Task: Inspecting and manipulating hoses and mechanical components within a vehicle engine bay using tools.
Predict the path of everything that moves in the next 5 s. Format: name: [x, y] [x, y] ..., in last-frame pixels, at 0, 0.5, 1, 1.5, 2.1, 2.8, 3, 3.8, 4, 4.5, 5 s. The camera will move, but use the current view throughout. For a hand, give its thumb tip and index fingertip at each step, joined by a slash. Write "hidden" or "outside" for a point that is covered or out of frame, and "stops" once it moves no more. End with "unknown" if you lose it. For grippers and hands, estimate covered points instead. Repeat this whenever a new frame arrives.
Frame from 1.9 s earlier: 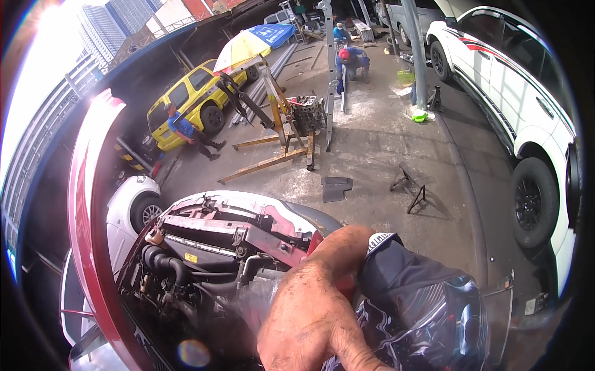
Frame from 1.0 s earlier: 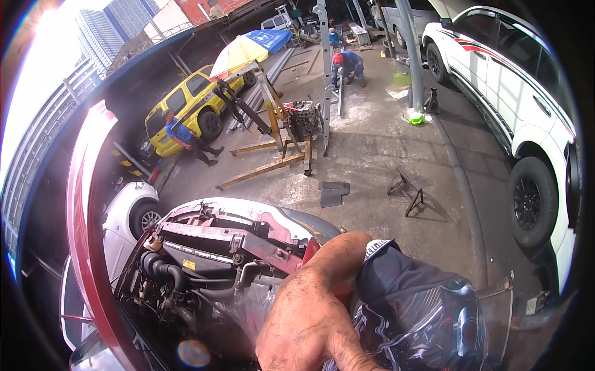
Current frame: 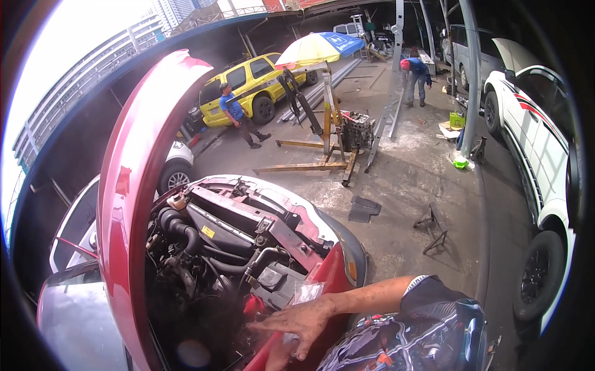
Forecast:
small clear plastic bag: [305, 295] [301, 337] [312, 335] [308, 321] [317, 317] [327, 284] [329, 275] [355, 253] [360, 241] [339, 249] [338, 250]
left hand: [299, 339]/[301, 334] [301, 342]/[295, 334] [318, 338]/[298, 319] [306, 336]/[311, 333] [309, 331]/[315, 330] [323, 286]/[328, 281] [327, 280]/[333, 278] [353, 247]/[360, 259] [356, 247]/[360, 259] [333, 252]/[342, 254] [331, 258]/[336, 261]
right hand: [306, 355]/[250, 323] [314, 336]/[316, 331] [320, 339]/[310, 334] [318, 319]/[307, 315] [329, 303]/[317, 302] [348, 295]/[340, 294] [348, 289]/[344, 286] [354, 247]/[357, 239] [354, 207]/[359, 211] [345, 259]/[341, 252] [346, 262]/[347, 260]

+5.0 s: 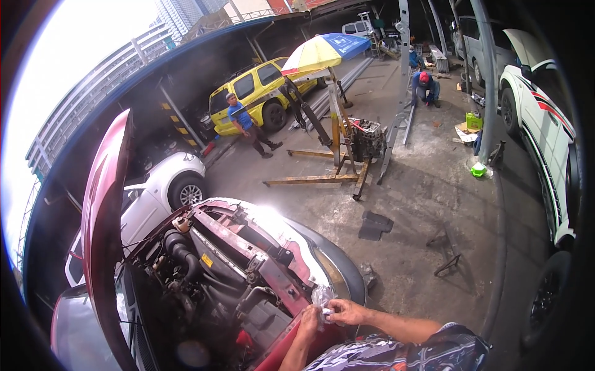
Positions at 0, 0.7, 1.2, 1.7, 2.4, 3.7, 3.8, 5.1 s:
small clear plastic bag: [323, 301] [326, 321] [332, 319] [331, 313] [328, 321] [329, 325] [330, 325] [315, 345]
left hand: [315, 308]/[322, 309] [329, 316]/[336, 317] [336, 318]/[331, 318] [329, 316]/[327, 316] [326, 325]/[337, 314] [337, 330]/[328, 321] [338, 331]/[329, 322] [304, 352]/[303, 352]
right hand: [327, 317]/[329, 314] [334, 315]/[328, 307] [336, 317]/[335, 312] [339, 315]/[335, 309] [329, 312]/[329, 306] [335, 322]/[342, 321] [335, 322]/[342, 321] [316, 339]/[318, 342]

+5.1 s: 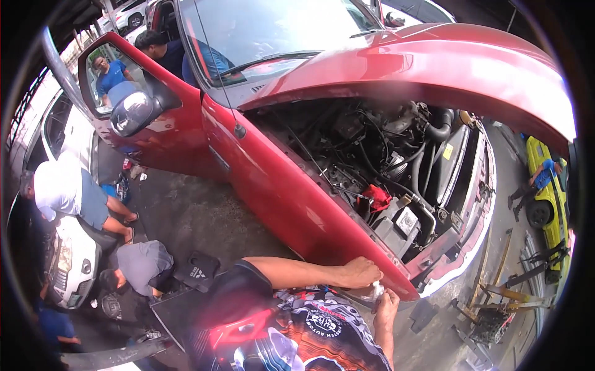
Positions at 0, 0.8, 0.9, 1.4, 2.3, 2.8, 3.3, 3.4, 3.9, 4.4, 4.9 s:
small clear plastic bag: [377, 291] [304, 239] [309, 241] [329, 247] [294, 264] hidden hidden hidden hidden hidden hidden
left hand: [370, 277]/[369, 276] [335, 267]/[344, 236] [342, 273]/[352, 243] [355, 266]/[365, 254] [298, 271]/[294, 258] [253, 287]/[242, 278] [324, 205]/[330, 200] [339, 202]/[344, 199] [365, 191]/[368, 192] [410, 196]/[410, 195] [405, 196]/[401, 198]
right hand: [383, 294]/[379, 295] [345, 264]/[348, 266] [350, 256]/[350, 260] [368, 261]/[366, 266] [365, 261]/[364, 260] [369, 260]/[368, 263] [371, 266]/[371, 265] [380, 265]/[379, 264] [393, 264]/[395, 263] [388, 270]/[390, 269] [391, 275]/[392, 273]

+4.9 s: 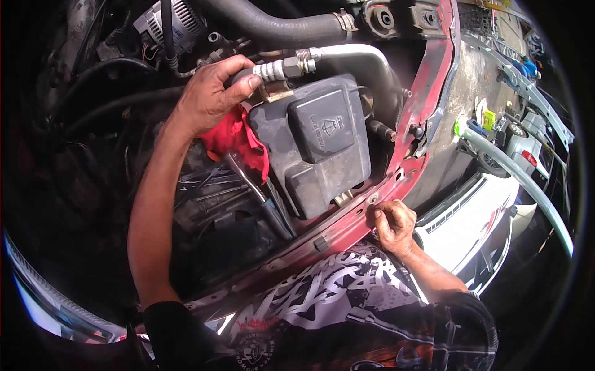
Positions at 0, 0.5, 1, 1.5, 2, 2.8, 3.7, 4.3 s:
black rubber hose with metal fitting: [209, 85] [202, 80] [196, 87] [188, 102] [187, 96] [207, 96] [208, 91] [217, 90]
left hand: [261, 80]/[255, 75] [254, 69]/[245, 60] [259, 65]/[247, 58] [243, 107]/[246, 81] [229, 95]/[227, 86] [239, 85]/[235, 79] [239, 73]/[237, 70] [243, 73]/[243, 67]
right hand: [379, 211]/[379, 209] [387, 200]/[387, 199] [379, 185]/[384, 155] [285, 107]/[287, 77] [294, 94]/[275, 49] [312, 69]/[312, 48] [314, 69]/[315, 46] [318, 65]/[313, 44]

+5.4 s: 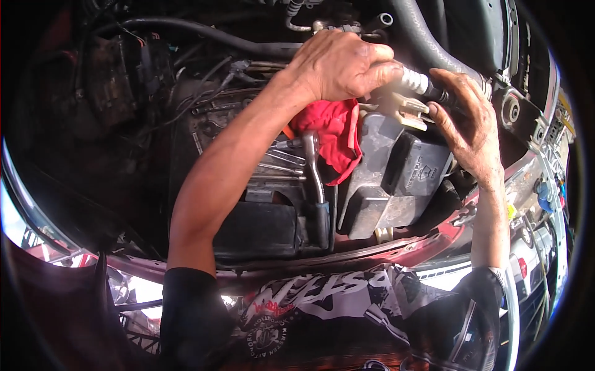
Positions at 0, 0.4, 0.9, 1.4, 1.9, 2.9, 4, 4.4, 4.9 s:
black rubber hose with metal fitting: [321, 56] [328, 51] [326, 40] [326, 37] [325, 29] [319, 33] [311, 40] [306, 51] [304, 65]
left hand: [399, 75]/[375, 68] [397, 78]/[372, 63] [391, 75]/[372, 57] [390, 76]/[373, 57] [385, 78]/[376, 53] [387, 62]/[378, 52] [241, 12]/[242, 15] [216, 23]/[219, 29] [212, 27]/[213, 28]
right hand: [434, 104]/[436, 71] [435, 97]/[434, 71] [431, 95]/[430, 71] [428, 95]/[430, 71] [430, 96]/[432, 75] [388, 78]/[399, 64] [391, 81]/[402, 72] [390, 85]/[402, 77] [387, 93]/[402, 80]

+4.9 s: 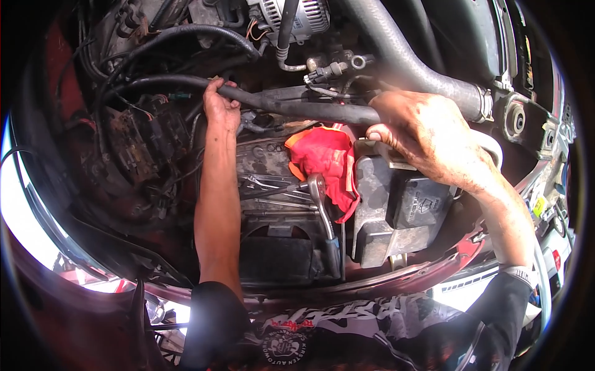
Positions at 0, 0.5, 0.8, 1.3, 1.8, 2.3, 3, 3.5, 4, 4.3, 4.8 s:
black rubber hose with metal fitting: [302, 109] [311, 101] [309, 102] [315, 84] [313, 88] [314, 88] [312, 92] [300, 87] [304, 89] [305, 89] [308, 95]
left hand: [216, 77]/[218, 76] [274, 94]/[268, 75] [276, 107]/[281, 87] [293, 82]/[296, 67] [313, 92]/[305, 59] [312, 93]/[305, 65] [253, 104]/[252, 86] [233, 71]/[236, 71] [238, 71]/[238, 73] [245, 74]/[227, 75] [257, 88]/[241, 84]
right hand: [374, 136]/[390, 116] [373, 125]/[383, 101] [373, 128]/[381, 101] [374, 118]/[381, 90] [377, 117]/[383, 96] [376, 117]/[382, 96] [373, 119]/[384, 104] [377, 121]/[384, 101] [376, 120]/[384, 97] [374, 119]/[381, 95] [373, 126]/[378, 101]

